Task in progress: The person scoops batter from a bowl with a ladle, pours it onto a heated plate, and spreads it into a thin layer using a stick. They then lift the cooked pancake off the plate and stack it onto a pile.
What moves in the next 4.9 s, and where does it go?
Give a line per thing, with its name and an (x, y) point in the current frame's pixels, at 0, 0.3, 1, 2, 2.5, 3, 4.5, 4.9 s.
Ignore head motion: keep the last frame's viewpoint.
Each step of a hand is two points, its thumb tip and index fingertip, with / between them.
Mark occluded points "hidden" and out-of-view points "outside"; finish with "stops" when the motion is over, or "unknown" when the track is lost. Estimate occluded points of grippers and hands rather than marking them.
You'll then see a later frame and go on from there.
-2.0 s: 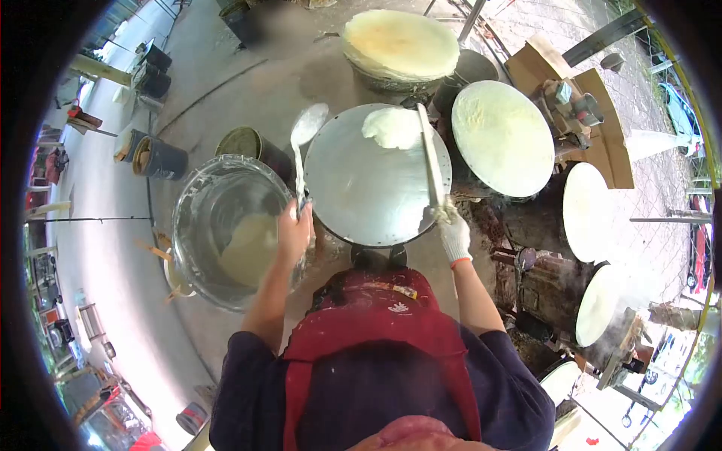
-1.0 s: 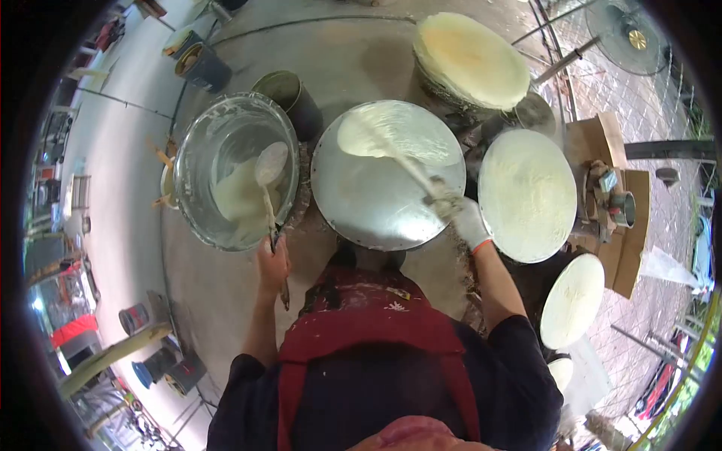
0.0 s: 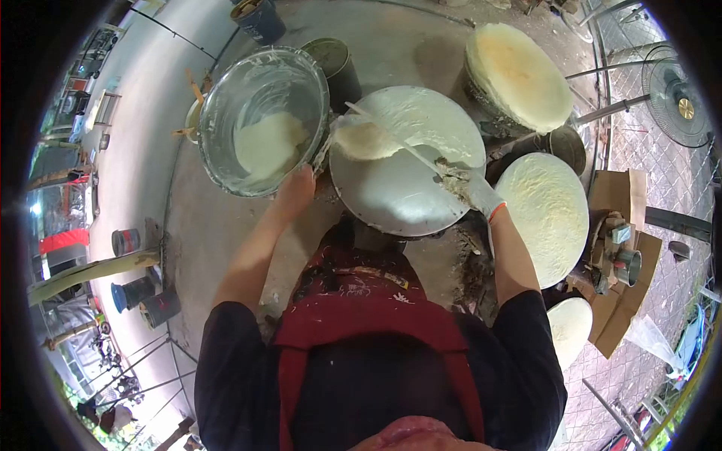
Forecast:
metal ladle: (324, 154) (327, 207) (211, 190) (265, 226) (267, 230) (290, 233) (352, 172) (411, 421)
long flat wooden spreading stick: (420, 158) (417, 213) (360, 215) (401, 240) (448, 176) (448, 243) (348, 256) (379, 436)
left hand: (312, 177)/(305, 176) (301, 240)/(296, 239) (214, 210)/(215, 213) (271, 246)/(269, 253) (274, 250)/(274, 256) (297, 251)/(294, 260) (329, 168)/(333, 184) (407, 412)/(396, 423)
right hand: (447, 180)/(443, 167) (446, 241)/(441, 227) (348, 223)/(343, 225) (409, 263)/(415, 260) (450, 183)/(466, 176) (443, 259)/(445, 250) (339, 264)/(350, 258) (365, 430)/(369, 427)

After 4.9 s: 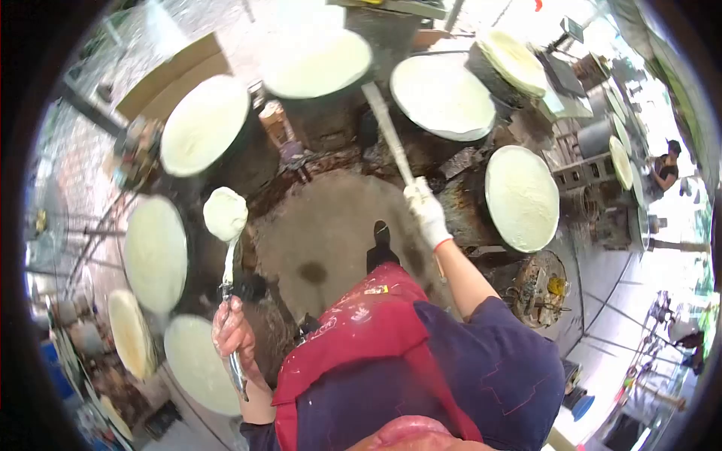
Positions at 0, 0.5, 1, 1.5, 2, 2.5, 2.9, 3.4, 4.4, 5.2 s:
metal ladle: (227, 284) (378, 45) (373, 19) (413, 14) (454, 20) (472, 84) (434, 25) (390, 41) (377, 67) (393, 74)
long flat wooden spreading stick: (404, 169) (494, 115) (506, 53) (547, 5) (499, 48) (506, 97) (474, 112) (459, 88) (461, 92) (461, 94)
large thin round pancake: (442, 97) (442, 97) (449, 67) (543, 35) (510, 57) (509, 67) stops
left hand: (219, 305)/(230, 307) (361, 52)/(383, 51) (362, 19)/(373, 26) (404, 14)/(412, 20) (452, 22)/(456, 31) (471, 90)/(464, 90) (436, 38)/(432, 35) (385, 51)/(384, 54) (382, 76)/(382, 79) (386, 82)/(380, 80)
right hand: (410, 194)/(408, 189) (482, 114)/(498, 123) (487, 54)/(492, 50) (544, 6)/outside (511, 58)/(512, 52) (504, 111)/(513, 114) (467, 122)/(468, 124) (462, 100)/(461, 100) (477, 107)/(471, 105) (477, 107)/(473, 109)

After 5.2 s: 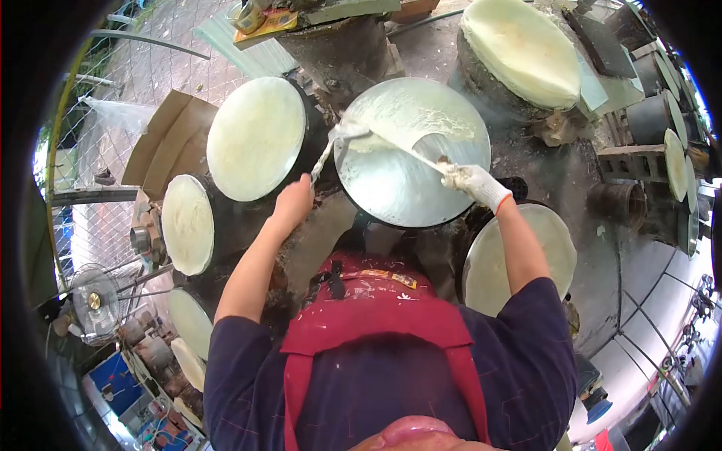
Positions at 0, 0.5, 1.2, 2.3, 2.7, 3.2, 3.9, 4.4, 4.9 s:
metal ladle: (319, 167) (301, 214) (234, 213) (290, 237) (288, 233) (305, 247) (383, 169) (370, 214) (321, 208)
long flat wooden spreading stick: (426, 161) (386, 227) (361, 218) (487, 154) (471, 213) (453, 234) (450, 266) (381, 251) (420, 263)
left hand: (311, 188)/(304, 187) (286, 238)/(284, 235) (240, 236)/(240, 241) (297, 265)/(295, 274) (296, 262)/(294, 270) (313, 271)/(313, 277) (393, 172)/(386, 178) (381, 211)/(379, 214) (309, 202)/(325, 218)
right hand: (449, 182)/(446, 181) (376, 235)/(372, 238) (356, 230)/(366, 236) (490, 159)/(495, 162) (458, 231)/(465, 218) (463, 252)/(455, 250) (453, 295)/(454, 281) (378, 271)/(376, 266) (409, 287)/(419, 273)

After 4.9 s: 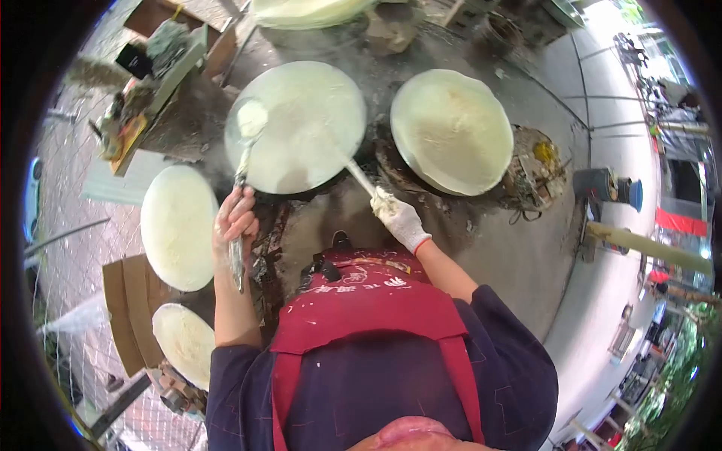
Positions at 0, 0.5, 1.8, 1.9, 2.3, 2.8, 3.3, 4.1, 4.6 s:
metal ladle: (240, 186) (296, 231) (223, 290) (224, 296) (232, 338) (284, 433) outside outside outside
long flat wooden spreading stick: (367, 184) (406, 139) outside outside outside (215, 311) (227, 399) outside outside
large thin round pancake: (451, 131) (451, 131) outside outside outside outside outside hidden hidden
large thin round pancake: (184, 344) (184, 344) (184, 344) (184, 344) (184, 344) (184, 344) (184, 344) (180, 420) outside
left hand: (230, 191)/(248, 189) (285, 251)/(310, 242) (230, 311)/(234, 295) (233, 318)/(236, 300) (248, 355)/(247, 339) (293, 435)/(291, 428) outside outside outside
right hand: (376, 208)/(375, 194) (416, 152)/(424, 129) outside outside outside (236, 313)/(218, 299) (234, 393)/(220, 389) outside outside

